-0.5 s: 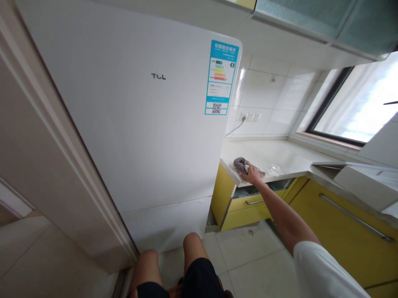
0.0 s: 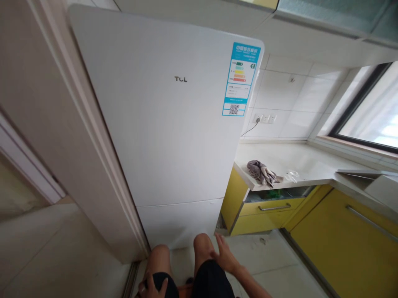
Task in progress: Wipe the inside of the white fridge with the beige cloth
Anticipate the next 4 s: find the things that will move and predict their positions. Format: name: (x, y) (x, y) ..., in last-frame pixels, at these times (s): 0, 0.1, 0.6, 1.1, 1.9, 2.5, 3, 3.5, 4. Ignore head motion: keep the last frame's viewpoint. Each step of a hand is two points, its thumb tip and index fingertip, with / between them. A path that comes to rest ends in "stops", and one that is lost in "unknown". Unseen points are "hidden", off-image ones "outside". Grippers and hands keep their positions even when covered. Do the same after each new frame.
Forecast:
right hand: (212, 250)/(214, 234) (203, 275)/(207, 251) (200, 268)/(205, 248) (201, 261)/(206, 245) (202, 258)/(207, 241) (203, 257)/(206, 241) stops

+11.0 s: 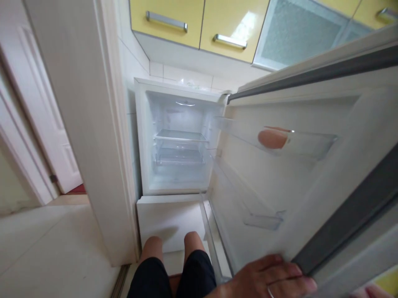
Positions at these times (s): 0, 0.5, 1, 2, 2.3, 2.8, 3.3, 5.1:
grey-beige patterned cloth: hidden hidden (305, 242) (201, 201) (202, 209) (210, 221) (216, 218) (235, 226)
white upper fridge door: (280, 178) (295, 167) (289, 160) (278, 158) stops
left hand: outside (258, 270)/(259, 253) (265, 266)/(272, 246) (189, 273)/(192, 267) (184, 274)/(187, 269) (184, 273)/(186, 269) (182, 274)/(184, 272) (183, 268)/(183, 269)

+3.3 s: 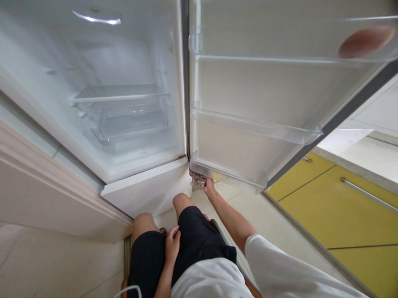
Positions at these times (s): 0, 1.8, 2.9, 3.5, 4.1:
grey-beige patterned cloth: (197, 178) (216, 180) (205, 165) (239, 183) (240, 155)
right hand: (205, 168)/(201, 170) (217, 192)/(216, 187) (213, 170)/(206, 166) (248, 188)/(240, 182) (249, 165)/(252, 146)

